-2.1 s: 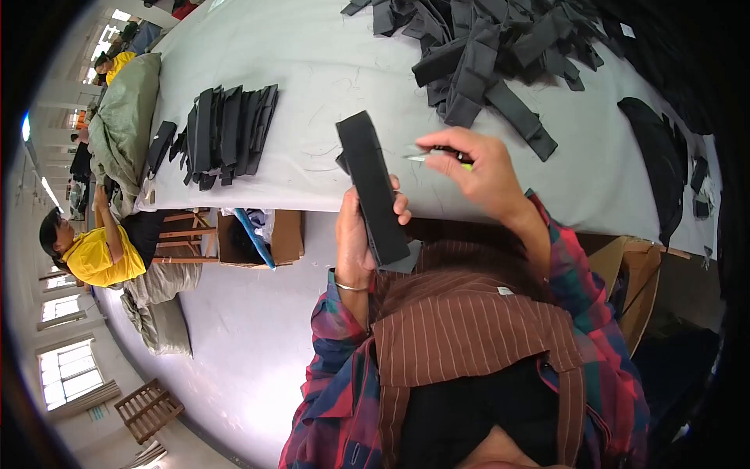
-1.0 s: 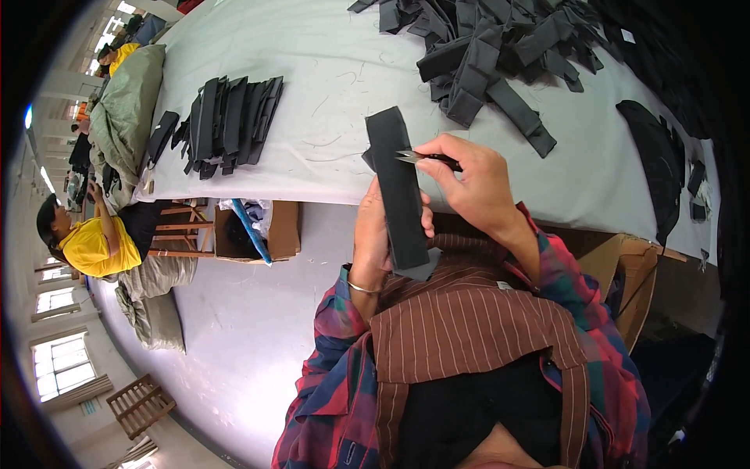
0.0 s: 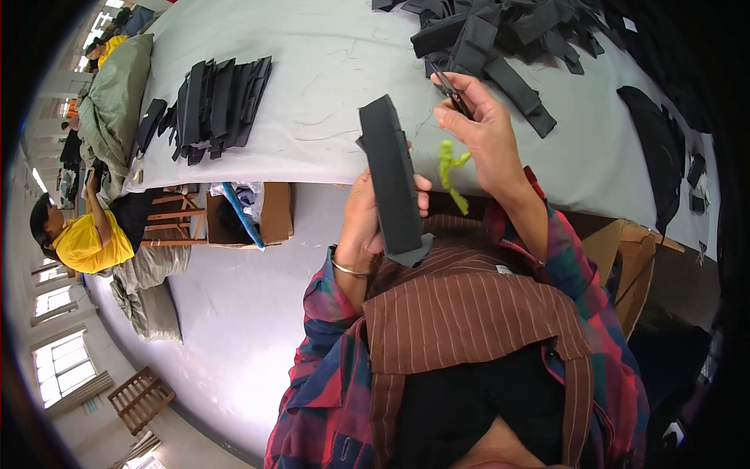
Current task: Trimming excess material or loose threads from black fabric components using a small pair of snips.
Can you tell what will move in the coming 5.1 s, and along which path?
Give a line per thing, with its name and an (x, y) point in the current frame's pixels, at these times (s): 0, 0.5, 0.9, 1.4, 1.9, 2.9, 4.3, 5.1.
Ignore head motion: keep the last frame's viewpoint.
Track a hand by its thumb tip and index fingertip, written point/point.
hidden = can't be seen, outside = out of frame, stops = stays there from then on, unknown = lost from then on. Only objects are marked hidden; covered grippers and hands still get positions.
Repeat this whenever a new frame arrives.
black fabric strap piece: (393, 178) (375, 167) (386, 171) (365, 168) (363, 165) (366, 167) (373, 156) (349, 146)
small thread snips with green tie: (452, 94) (415, 186) (405, 172) (420, 182) (417, 180) (414, 211) (439, 207) (416, 192)
left hand: (386, 158)/(407, 145) (371, 150)/(386, 135) (373, 156)/(394, 148) (350, 156)/(373, 135) (348, 153)/(369, 135) (351, 149)/(366, 137) (413, 196)/(410, 159) (383, 202)/(365, 140)
right hand: (436, 115)/(432, 83) (410, 192)/(406, 181) (408, 175)/(410, 166) (413, 190)/(414, 173) (407, 191)/(412, 176) (403, 231)/(396, 199) (421, 226)/(400, 184) (405, 206)/(380, 186)

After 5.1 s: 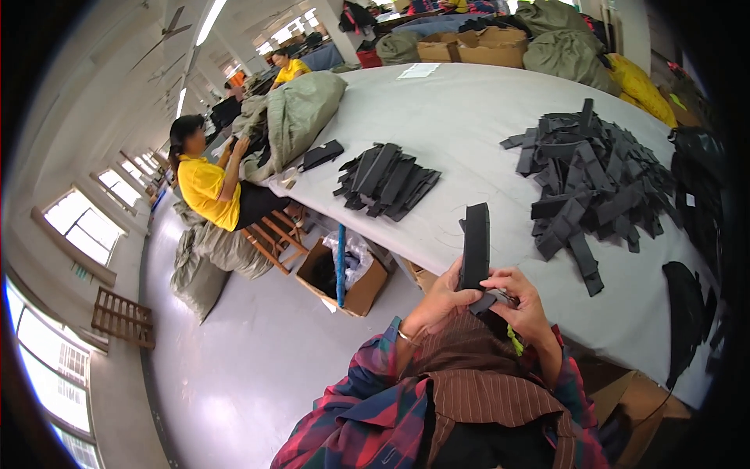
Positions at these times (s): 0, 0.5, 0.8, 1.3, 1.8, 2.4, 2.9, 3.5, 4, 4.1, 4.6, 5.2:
black fabric strap piece: (476, 254) (489, 255) (479, 252) (483, 258) (497, 269) (502, 280) (490, 257) (484, 269) (487, 254) (488, 252) (475, 246) (475, 247)
small thread snips with green tie: (502, 298) (512, 288) (496, 286) (505, 282) (529, 265) (522, 252) (507, 280) (496, 303) (512, 267) (510, 267) (510, 284) (513, 282)
left hand: (480, 296)/(484, 257) (487, 285)/(493, 266) (477, 282)/(482, 267) (481, 286)/(488, 271) (492, 283)/(497, 277) (488, 283)/(496, 290) (481, 266)/(488, 267) (469, 282)/(481, 278) (493, 285)/(492, 274) (497, 287)/(495, 276) (482, 272)/(481, 267) (480, 272)/(480, 267)
right hand: (490, 307)/(484, 284) (508, 292)/(498, 267) (491, 289)/(484, 268) (495, 290)/(491, 264) (517, 259)/(520, 259) (510, 251)/(507, 251) (500, 278)/(501, 268) (493, 307)/(493, 301) (494, 276)/(500, 280) (495, 273)/(501, 277) (507, 290)/(507, 278) (508, 286)/(512, 280)

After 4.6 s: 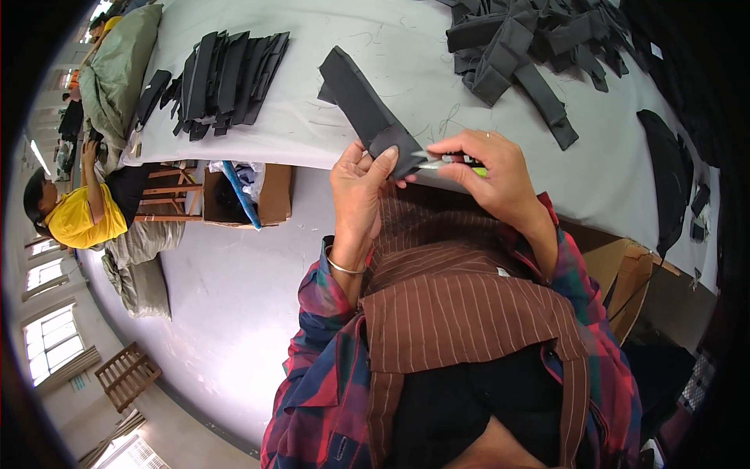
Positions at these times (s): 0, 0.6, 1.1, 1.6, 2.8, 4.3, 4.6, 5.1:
black fabric strap piece: (370, 113) (369, 115) (379, 123) (407, 179) (411, 202) (408, 197) (414, 200) (413, 201)
small thread snips with green tie: (445, 159) (449, 154) (435, 161) (446, 116) (451, 141) (441, 179) (426, 184) (437, 178)
left hand: (395, 149)/(391, 139) (392, 151)/(388, 141) (388, 151)/(385, 131) (398, 133)/(410, 108) (396, 149)/(417, 140) (377, 144)/(393, 141) (383, 144)/(392, 137) (395, 144)/(390, 151)
right hand: (443, 169)/(438, 151) (443, 161)/(446, 152) (426, 171)/(424, 155) (423, 127)/(427, 138) (447, 149)/(446, 136) (441, 179)/(447, 168) (421, 191)/(428, 177) (430, 190)/(438, 178)

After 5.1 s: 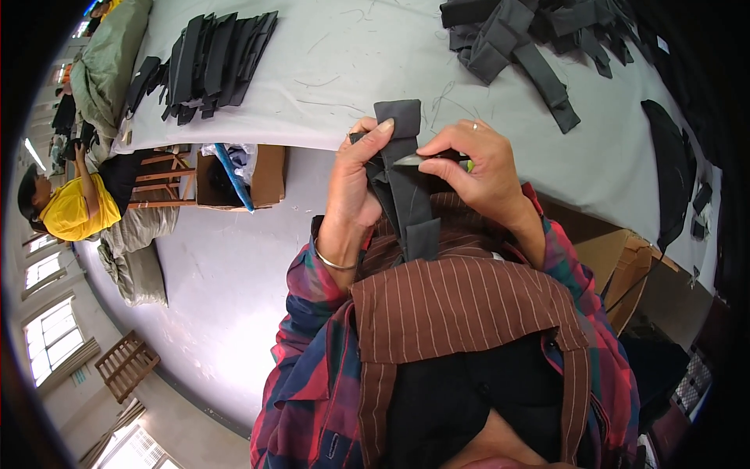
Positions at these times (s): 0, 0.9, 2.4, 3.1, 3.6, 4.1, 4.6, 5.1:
black fabric strap piece: (403, 182) (403, 187) (408, 176) (419, 150) (454, 114) (421, 116) (421, 128) (433, 123)
small thread snips with green tie: (429, 158) (427, 171) (424, 233) (485, 104) (515, 101) (475, 99) (447, 136) (445, 187)
left hand: (384, 121)/(379, 129) (384, 121)/(390, 134) (385, 163)/(392, 162) (407, 146)/(404, 129) (433, 140)/(422, 123) (422, 130)/(419, 113) (403, 133)/(406, 120) (395, 111)/(408, 117)
right hand: (421, 171)/(430, 158) (425, 178)/(430, 162) (433, 215)/(420, 211) (451, 115)/(452, 117) (470, 96)/(489, 105) (442, 115)/(444, 108) (430, 144)/(434, 131) (442, 172)/(433, 163)

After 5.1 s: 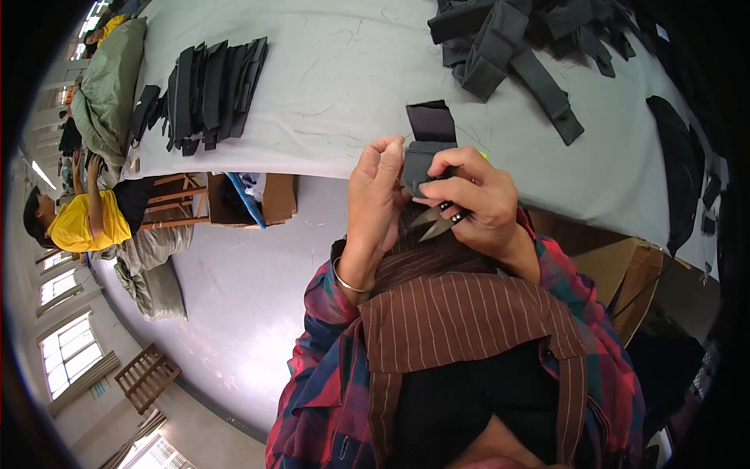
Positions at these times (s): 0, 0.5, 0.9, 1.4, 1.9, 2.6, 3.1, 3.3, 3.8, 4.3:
black fabric strap piece: (428, 150) (444, 149) (461, 168) (465, 173) stops
small thread snips with green tie: (443, 217) (466, 194) (496, 150) (505, 180) (502, 184) (502, 185) (502, 189) (499, 181) (507, 206) (503, 182)
left hand: (389, 141)/(404, 144) (427, 164)/(436, 156) (450, 176)/(453, 162) (451, 184)/(454, 168) (446, 178)/(449, 162) stops
right hand: (440, 200)/(428, 195) (445, 193)/(440, 185) (477, 148)/(472, 138) (495, 184)/(492, 177) (497, 193)/(499, 173) (505, 191)/(502, 175) (500, 201)/(498, 182) (481, 186)/(485, 161) (507, 208)/(506, 202) (489, 184)/(494, 161)

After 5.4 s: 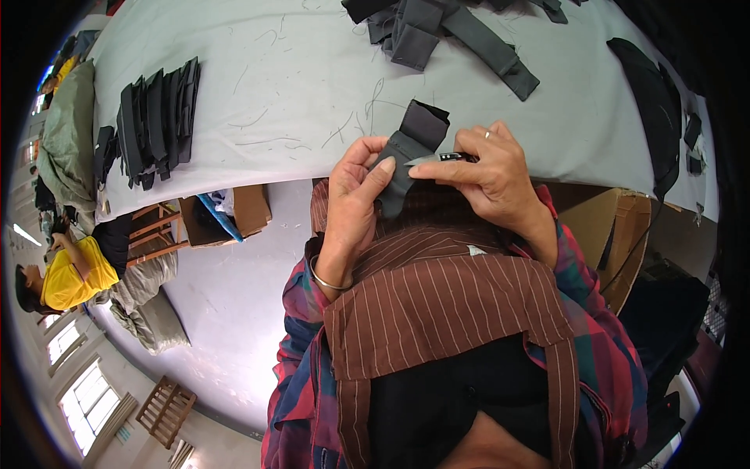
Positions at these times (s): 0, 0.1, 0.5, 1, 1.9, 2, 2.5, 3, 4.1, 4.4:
black fabric strap piece: (408, 154) (407, 154) (404, 154) (405, 154) (404, 155) (404, 156) (298, 212) (368, 125) (354, 143) (360, 142)
small thread snips with green tie: (444, 158) (445, 161) (440, 167) (458, 163) (447, 164) (453, 165) (522, 243) (393, 166) (394, 173) (420, 159)
left hand: (394, 159)/(396, 142) (392, 159)/(395, 142) (391, 159)/(394, 142) (389, 159)/(392, 142) (389, 160)/(392, 144) (388, 160)/(391, 143) (309, 272)/(264, 239) (352, 155)/(343, 124) (350, 171)/(349, 160) (356, 160)/(344, 153)
right hand: (445, 175)/(417, 170) (446, 180)/(422, 173) (451, 179)/(428, 159) (457, 172)/(445, 150) (446, 171)/(438, 157) (449, 171)/(441, 157) (403, 183)/(409, 177) (372, 176)/(377, 170) (373, 186)/(375, 164) (397, 170)/(394, 151)

